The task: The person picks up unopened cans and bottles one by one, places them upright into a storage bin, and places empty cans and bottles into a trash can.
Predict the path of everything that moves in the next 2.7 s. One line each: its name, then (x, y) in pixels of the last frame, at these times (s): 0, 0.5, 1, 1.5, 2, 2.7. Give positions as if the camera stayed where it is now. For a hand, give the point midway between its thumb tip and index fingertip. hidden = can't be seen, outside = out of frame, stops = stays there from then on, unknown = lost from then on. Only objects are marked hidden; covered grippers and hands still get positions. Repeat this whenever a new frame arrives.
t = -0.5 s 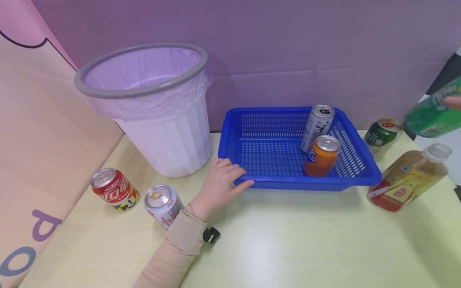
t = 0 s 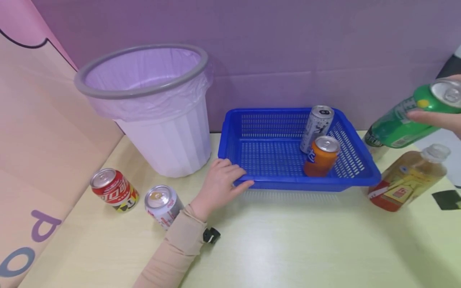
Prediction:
green Sprite can: hidden (394, 123) (368, 133) (346, 140) (330, 134) hidden

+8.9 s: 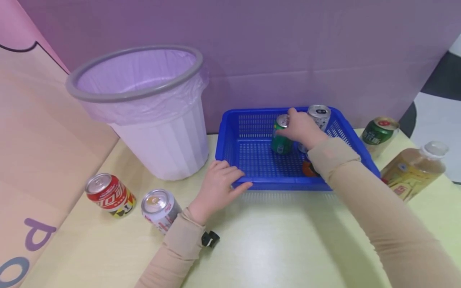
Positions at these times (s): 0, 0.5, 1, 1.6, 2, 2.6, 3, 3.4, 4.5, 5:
right hand: (284, 123) (289, 122) (290, 139) (291, 160) (294, 168) (297, 170) (301, 170) (306, 169) (337, 158) (365, 144)

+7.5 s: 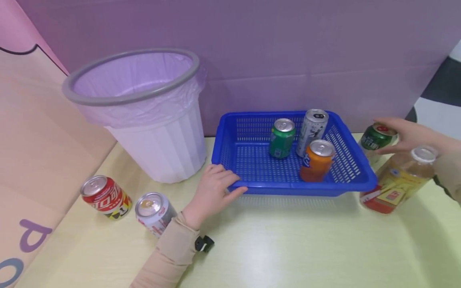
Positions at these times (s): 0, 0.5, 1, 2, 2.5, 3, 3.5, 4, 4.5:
green and white can: (375, 141) (376, 143) (378, 145) (383, 140) (405, 124) (408, 112) (398, 112) (382, 120) (351, 135)
right hand: (376, 136) (375, 139) (376, 143) (385, 136) (407, 116) (411, 101) (401, 98) (383, 108) (353, 130)

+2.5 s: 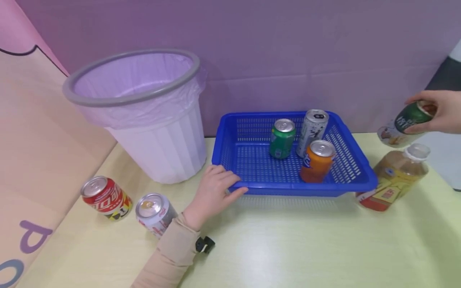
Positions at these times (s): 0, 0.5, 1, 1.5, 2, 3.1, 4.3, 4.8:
green and white can: (406, 124) (408, 112) (398, 112) (382, 119) (351, 135) (321, 152) (286, 156) (284, 162)
right hand: (408, 116) (412, 101) (402, 99) (383, 108) (354, 130) (325, 149) (289, 152) (286, 157)

